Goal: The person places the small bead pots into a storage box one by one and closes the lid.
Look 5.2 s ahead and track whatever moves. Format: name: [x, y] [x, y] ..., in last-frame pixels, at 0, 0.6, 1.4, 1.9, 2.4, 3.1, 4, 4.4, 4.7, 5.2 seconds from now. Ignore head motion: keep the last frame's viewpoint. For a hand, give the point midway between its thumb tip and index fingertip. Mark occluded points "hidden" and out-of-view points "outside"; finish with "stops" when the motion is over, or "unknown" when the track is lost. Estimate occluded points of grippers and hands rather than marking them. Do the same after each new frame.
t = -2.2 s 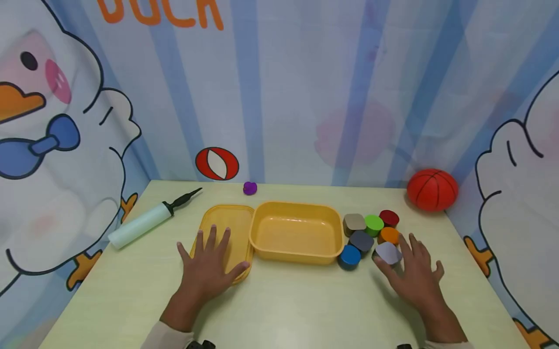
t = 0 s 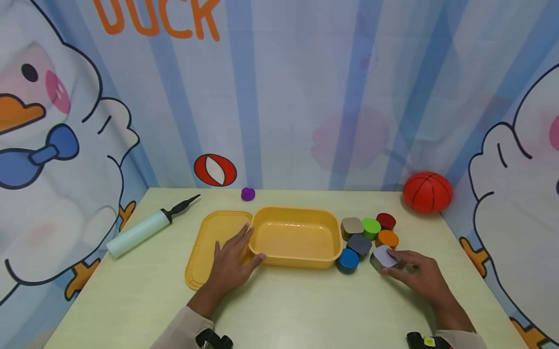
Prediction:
square bead pot with lavender lid: [384, 258] [387, 259] [372, 239] [358, 225] [333, 221] [302, 218] [280, 224] [276, 227] [273, 227] [268, 228]
right hand: [376, 253] [381, 256] [368, 237] [355, 225] [332, 220] [302, 216] [281, 221] [277, 223] stops

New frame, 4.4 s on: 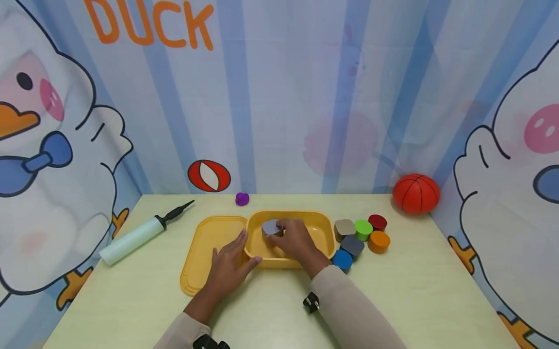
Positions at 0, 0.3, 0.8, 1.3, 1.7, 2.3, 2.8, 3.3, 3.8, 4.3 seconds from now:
right hand: [271, 226] [273, 230] [270, 230] [269, 230] [272, 226] [299, 219] [330, 225] [347, 230] [351, 239] [350, 242]

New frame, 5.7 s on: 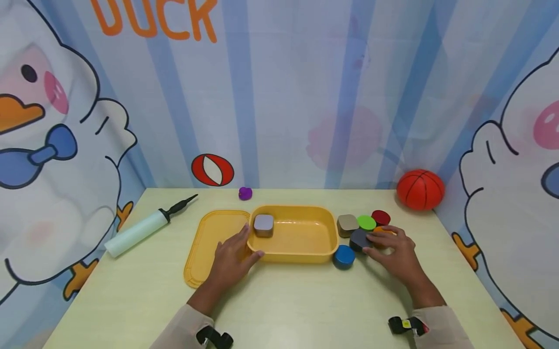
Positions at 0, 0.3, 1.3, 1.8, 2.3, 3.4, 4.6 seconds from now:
square bead pot with dark gray lid: [361, 240] [359, 239] [337, 225] [309, 224] [291, 230] [275, 241] [263, 241]
right hand: [359, 236] [357, 234] [337, 223] [313, 222] [294, 228] [277, 239] [273, 240]

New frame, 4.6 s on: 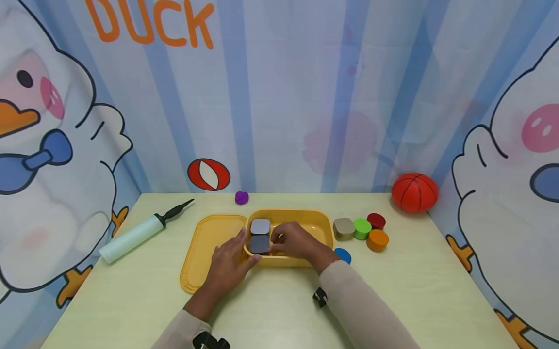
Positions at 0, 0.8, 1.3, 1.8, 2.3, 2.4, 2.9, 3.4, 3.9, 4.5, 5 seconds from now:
right hand: [270, 244] [273, 240] [288, 232] [308, 227] [329, 223] [332, 222] [339, 224] stops

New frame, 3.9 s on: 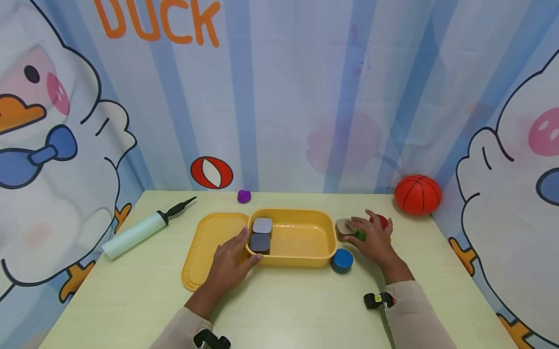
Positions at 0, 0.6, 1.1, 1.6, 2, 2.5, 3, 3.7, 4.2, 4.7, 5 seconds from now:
square bead pot with beige lid: [346, 229] [345, 230] [344, 227] [348, 220] [349, 217] [345, 214] [333, 215] [311, 221] [302, 224] [290, 226] [286, 229]
right hand: [340, 225] [342, 225] [340, 224] [343, 217] [343, 215] [339, 213] [329, 215] [309, 220] [301, 221] [291, 222] [287, 224]

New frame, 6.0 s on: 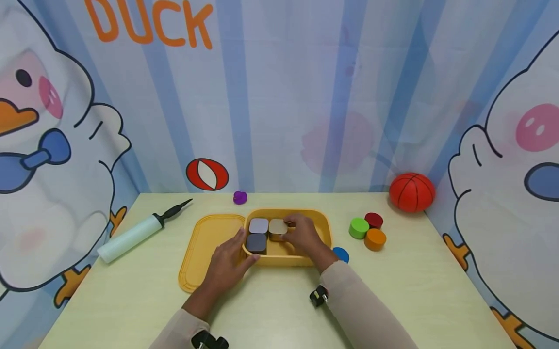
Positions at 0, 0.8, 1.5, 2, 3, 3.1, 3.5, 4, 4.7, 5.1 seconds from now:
right hand: [281, 224] [283, 222] [296, 219] [315, 223] [334, 241] [335, 244] [334, 249] [333, 249] [337, 248] [341, 241]

